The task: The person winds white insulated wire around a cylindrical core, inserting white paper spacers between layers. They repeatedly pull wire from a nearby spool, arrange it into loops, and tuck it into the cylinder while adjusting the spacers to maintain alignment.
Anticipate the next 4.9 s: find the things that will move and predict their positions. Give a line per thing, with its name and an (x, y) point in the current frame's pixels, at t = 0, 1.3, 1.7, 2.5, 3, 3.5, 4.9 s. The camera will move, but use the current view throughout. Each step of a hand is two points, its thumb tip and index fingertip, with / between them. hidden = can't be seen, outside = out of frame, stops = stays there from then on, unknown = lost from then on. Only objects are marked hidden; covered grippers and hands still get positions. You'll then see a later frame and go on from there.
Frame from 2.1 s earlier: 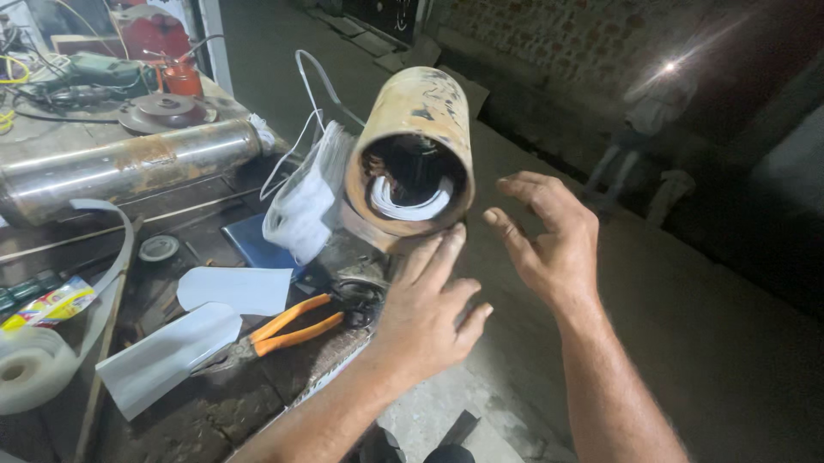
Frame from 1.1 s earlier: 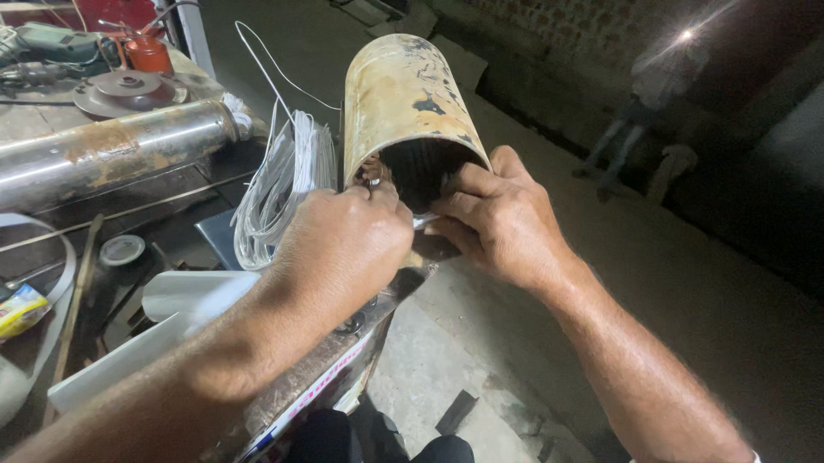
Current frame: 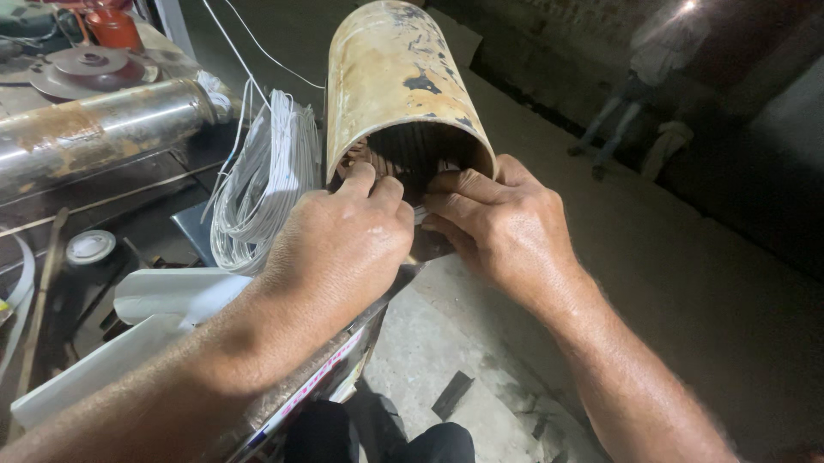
rusty beige cylindrical stator housing: (404, 100) (404, 100) (405, 119) (391, 110) (391, 96) (404, 103) (400, 118)
hank of white insulated wire: (265, 183) (265, 183) (265, 183) (265, 183) (265, 183) (240, 178) hidden
left hand: (384, 233)/(376, 222) (396, 232)/(394, 227) (358, 234)/(351, 205) (375, 235)/(375, 100) (354, 223)/(349, 100) (393, 161)/(344, 68) (316, 126)/(309, 96)
right hand: (439, 224)/(431, 195) (453, 190)/(473, 145) (444, 205)/(454, 154) (434, 194)/(457, 150) (439, 205)/(470, 150) (430, 204)/(460, 166) (462, 190)/(485, 162)

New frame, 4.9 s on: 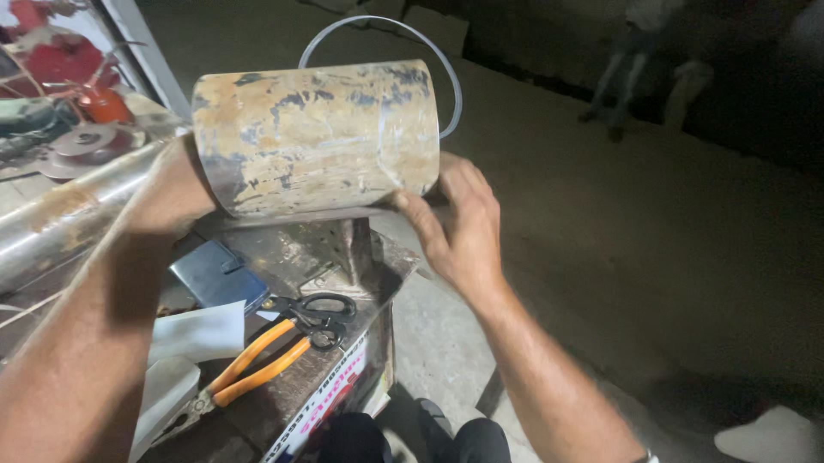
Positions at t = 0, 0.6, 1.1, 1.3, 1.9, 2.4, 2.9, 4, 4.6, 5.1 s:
left hand: (255, 159)/(246, 130) (183, 119)/(169, 82) (272, 258)/(238, 239) (308, 279)/(310, 241) (299, 271)/(303, 252) (277, 293)/(289, 259) outside (165, 342)/(150, 299) (251, 266)/(232, 228) (79, 381)/(39, 345)
right hand: (396, 198)/(417, 165) (342, 352)/(357, 320) (343, 281)/(340, 266) (341, 273)/(333, 242) (351, 287)/(349, 268) (345, 281)/(342, 255) (486, 352)/(497, 340) outside/(400, 448) outside outside/(406, 460)

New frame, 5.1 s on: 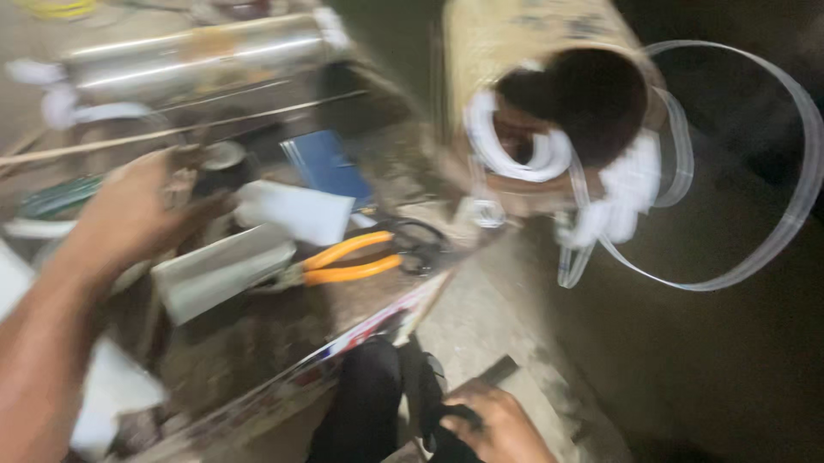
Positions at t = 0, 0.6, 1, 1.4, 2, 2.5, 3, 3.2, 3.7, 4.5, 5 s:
rusty beige cylindrical stator housing: (547, 84) (547, 84) (547, 84) (547, 84) (547, 84) (561, 80) (574, 60) (589, 69) (583, 66) (579, 71) (576, 69)
white insulating paper spacer: (296, 211) (296, 211) (303, 208) (345, 221) (447, 313) (672, 251) (651, 153) (644, 150) (639, 149) (632, 145) (621, 146)
left hand: (228, 206)/(202, 159) (251, 229)/(223, 165) (270, 203)/(250, 150) (265, 226)/(292, 188) (415, 278)/(433, 283) (506, 190)/(488, 56) (596, 221)/(599, 98) (582, 221)/(586, 104) (575, 221)/(577, 105) (572, 223)/(576, 106) (567, 224)/(572, 108)
right hand: (448, 426)/(449, 406) (426, 411)/(429, 391) (433, 395)/(426, 383) (420, 389)/(474, 310) (467, 335)/(492, 321) (680, 273)/(702, 256) (681, 194)/(680, 159) (676, 192)/(672, 152) (670, 178)/(663, 144) (648, 169)/(660, 138) (635, 187)/(637, 148)

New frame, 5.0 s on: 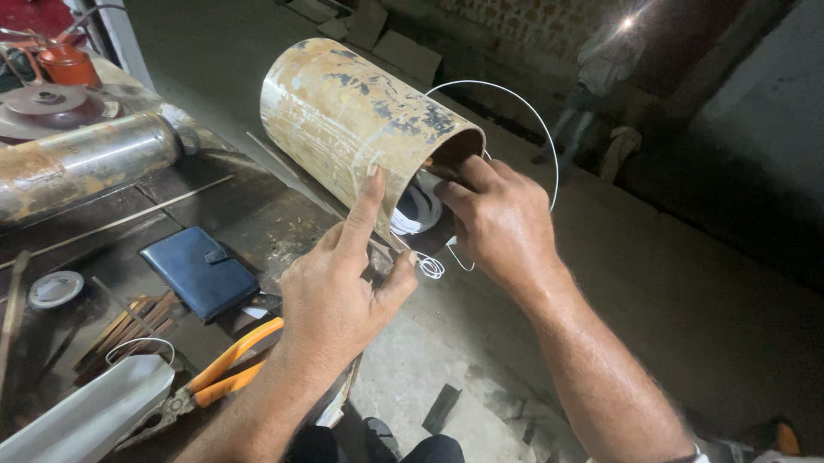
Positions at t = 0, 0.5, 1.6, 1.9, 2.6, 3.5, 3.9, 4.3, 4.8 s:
white insulating paper spacer: (433, 183) hidden (550, 216) (450, 193) (452, 328) (436, 181) (430, 179) (424, 177) (422, 175)
left hand: (410, 261)/(373, 169) (409, 261)/(371, 167) (412, 267)/(372, 170) (413, 268)/(376, 188) (429, 325)/(423, 316) (332, 296)/(315, 254) (319, 335)/(306, 310) (253, 356)/(237, 333) (216, 365)/(208, 328)
right hand: (455, 212)/(443, 182) (462, 217)/(449, 188) (454, 193)/(449, 175) (467, 212)/(462, 201) (468, 347)/(467, 331) (467, 215)/(450, 182) (424, 189)/(428, 166) (446, 200)/(442, 179) (443, 198)/(446, 183)

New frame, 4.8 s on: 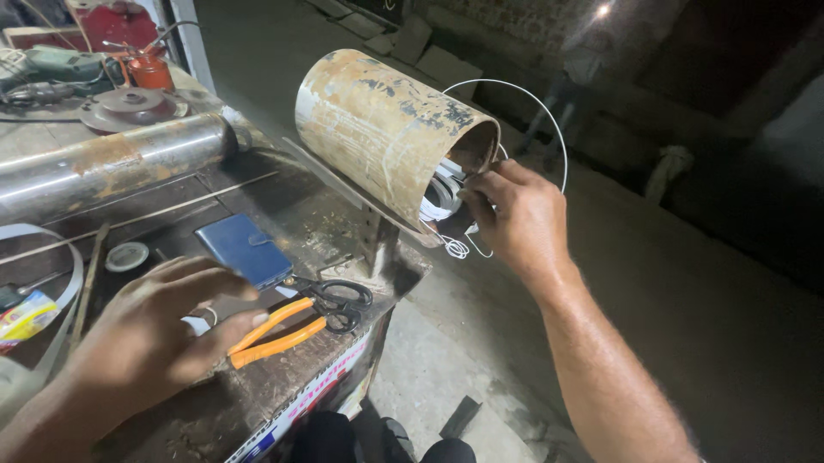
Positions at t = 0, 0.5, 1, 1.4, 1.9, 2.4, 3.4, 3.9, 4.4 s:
rusty beige cylindrical stator housing: (394, 139) (394, 139) (394, 139) (394, 139) (394, 139) (394, 139) (394, 139) (394, 139) (402, 113)
white insulating paper spacer: (125, 372) (125, 372) (158, 376) (352, 329) (372, 369) (382, 347) (416, 317) (513, 215) (492, 215)
left hand: (257, 323)/(253, 292) outside (158, 367)/(174, 309) (307, 367)/(294, 327) (375, 355)/(383, 338) (186, 284)/(168, 260) (81, 238)/(70, 214) (409, 226)/(407, 156) (493, 130)/(495, 110)
right hand: (469, 194)/(472, 180) (495, 314)/(498, 309) (410, 411)/(410, 398) (377, 427)/(402, 308) (390, 405)/(391, 323) (417, 357)/(428, 358) (452, 339)/(450, 317) (537, 250)/(526, 208) (498, 234)/(496, 231)

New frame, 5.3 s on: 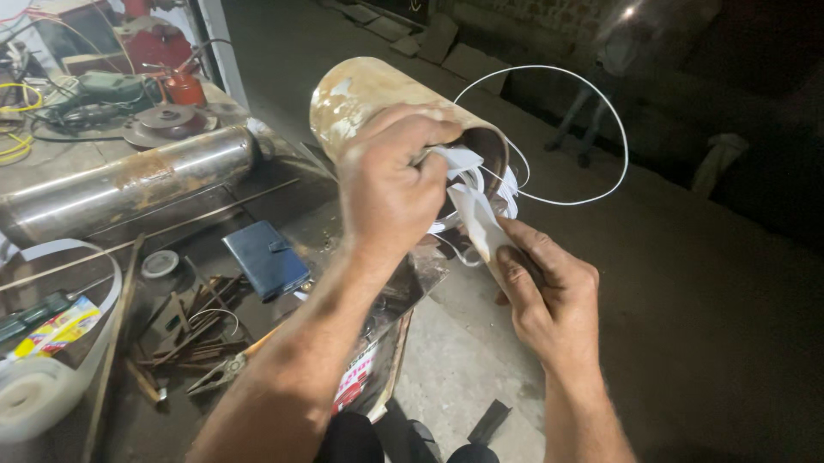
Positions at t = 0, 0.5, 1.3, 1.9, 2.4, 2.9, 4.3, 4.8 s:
rusty beige cylindrical stator housing: (406, 132) (416, 134) (418, 139) (418, 163) (424, 159) stops
white insulating paper spacer: (479, 229) (446, 227) (461, 261) (448, 283) (449, 308) (415, 336) (433, 340) (458, 285)
left hand: (430, 150)/(452, 126) (421, 172)/(419, 152) (415, 181)/(434, 116) (390, 197)/(389, 134) (405, 302)/(391, 273) (400, 336)/(404, 326) (398, 307)/(406, 301) (423, 312)/(425, 263)
right hand: (503, 254)/(498, 223) (475, 249)/(465, 219) (492, 291)/(491, 275) (478, 315)/(482, 292) (491, 343)/(490, 329) (431, 352)/(426, 335) (449, 341)/(441, 318) (466, 256)/(466, 240)

